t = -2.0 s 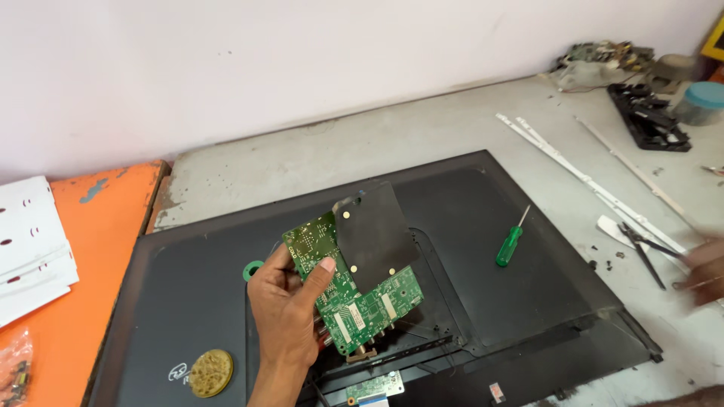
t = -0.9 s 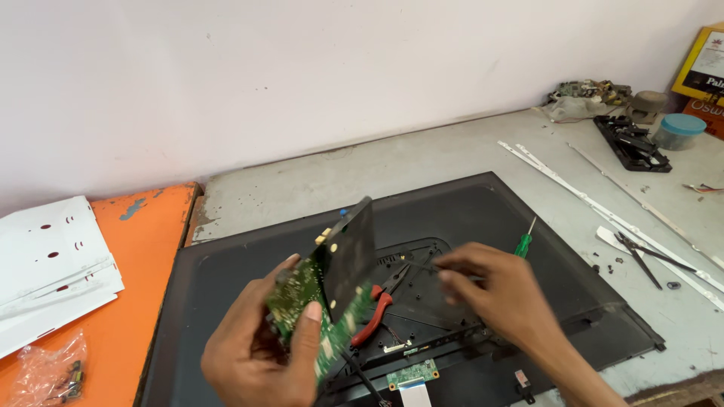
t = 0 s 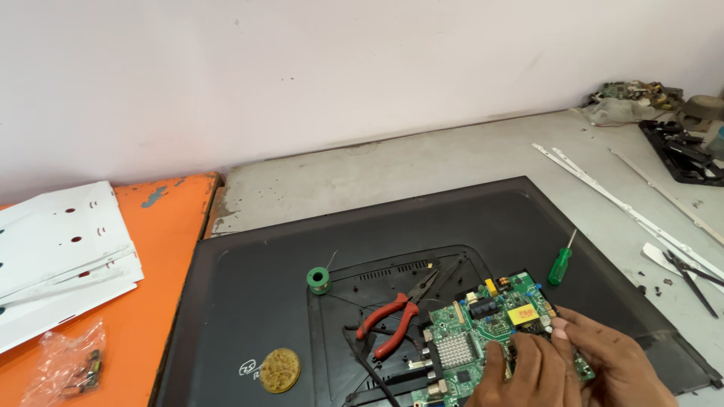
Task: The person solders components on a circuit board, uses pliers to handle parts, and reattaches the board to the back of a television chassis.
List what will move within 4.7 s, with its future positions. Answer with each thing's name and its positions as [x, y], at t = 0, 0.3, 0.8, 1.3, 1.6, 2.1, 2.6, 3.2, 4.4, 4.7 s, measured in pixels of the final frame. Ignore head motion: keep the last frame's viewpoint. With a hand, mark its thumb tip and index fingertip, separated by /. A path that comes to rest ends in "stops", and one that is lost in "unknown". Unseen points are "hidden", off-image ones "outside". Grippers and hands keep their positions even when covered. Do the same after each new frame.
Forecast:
green circuit board: [500, 343] [499, 325] [511, 318] [526, 305] [544, 296] [543, 307] [490, 315] [460, 293] [453, 301] [451, 299]
red-handled pliers: [398, 312] [398, 312] [398, 312] [400, 306] [405, 300] [278, 274] [231, 288] [233, 297] stops
black antenna strip on thin wire: [448, 275] [445, 274] hidden hidden hidden hidden hidden [403, 255] hidden hidden
left hand: [555, 348]/[551, 333] [543, 368]/[536, 295] [340, 288]/[353, 262] [394, 312]/[385, 294] [401, 318]/[391, 286] [284, 287]/[271, 256] [236, 300]/[220, 279] [387, 281]/[379, 242] [396, 293]/[380, 253] [395, 291]/[380, 252]
right hand: [574, 321]/[555, 317] [557, 310]/[529, 304] [567, 300]/[546, 296] [584, 291]/[566, 285] [606, 289]/[592, 281] [608, 298]/[587, 288] [547, 293]/[523, 284] [514, 277]/[495, 269] [502, 284]/[484, 274] [502, 284]/[483, 272]

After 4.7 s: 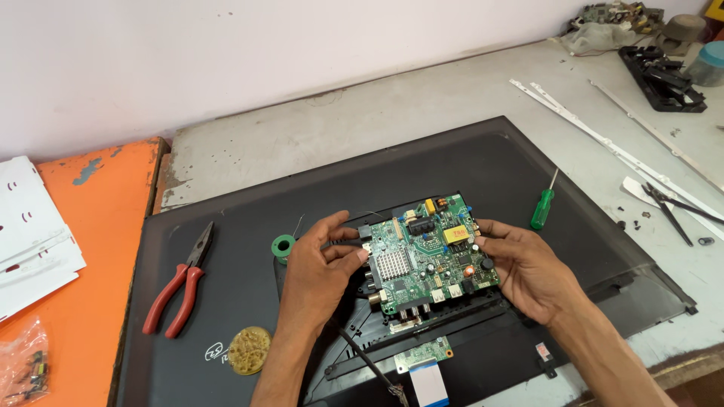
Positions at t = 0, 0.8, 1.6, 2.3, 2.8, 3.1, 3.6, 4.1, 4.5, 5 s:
green circuit board: [428, 258] [425, 260] [425, 254] [430, 253] [538, 205] [552, 211] [432, 269] [435, 274] [425, 260] [423, 258]
left hand: [365, 255]/[346, 214] [344, 249]/[343, 214] [347, 244]/[340, 214] [347, 242]/[341, 209] [335, 233]/[329, 201] [343, 240]/[332, 200] [390, 270]/[382, 240] [396, 272]/[387, 248] [388, 265]/[378, 239] [389, 265]/[375, 236]
right hand: [481, 236]/[460, 226] [485, 234]/[461, 226] [501, 223]/[466, 223] [493, 235]/[469, 215] [577, 143]/[541, 139] [565, 145]/[530, 141] [447, 182]/[423, 194] [464, 220]/[458, 207] [445, 212]/[445, 192] [443, 209]/[441, 191]

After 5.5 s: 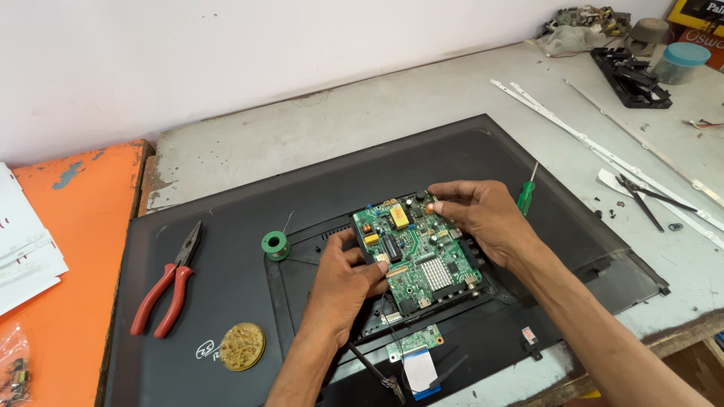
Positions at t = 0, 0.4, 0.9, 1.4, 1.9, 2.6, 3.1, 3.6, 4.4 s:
green circuit board: [416, 253] [416, 256] [410, 259] [394, 270] stops
black antenna strip on thin wire: [450, 371] [450, 371] [450, 371] [450, 371] [445, 373] [328, 327] [350, 268] [318, 276] [337, 247]
left hand: [384, 262]/[361, 232] [389, 271]/[350, 226] [361, 262]/[350, 239] [294, 326]/[299, 296] [302, 378]/[302, 356] [303, 345]/[303, 312] [304, 336]/[312, 307] [300, 315]/[294, 296] [307, 301]/[300, 288]
right hand: [438, 206]/[432, 192] [439, 213]/[436, 194] [433, 227]/[433, 201] [458, 239]/[458, 222] [442, 390]/[434, 374] [354, 354]/[325, 325] [358, 293]/[338, 260] [321, 291]/[307, 272] [326, 266]/[314, 253]

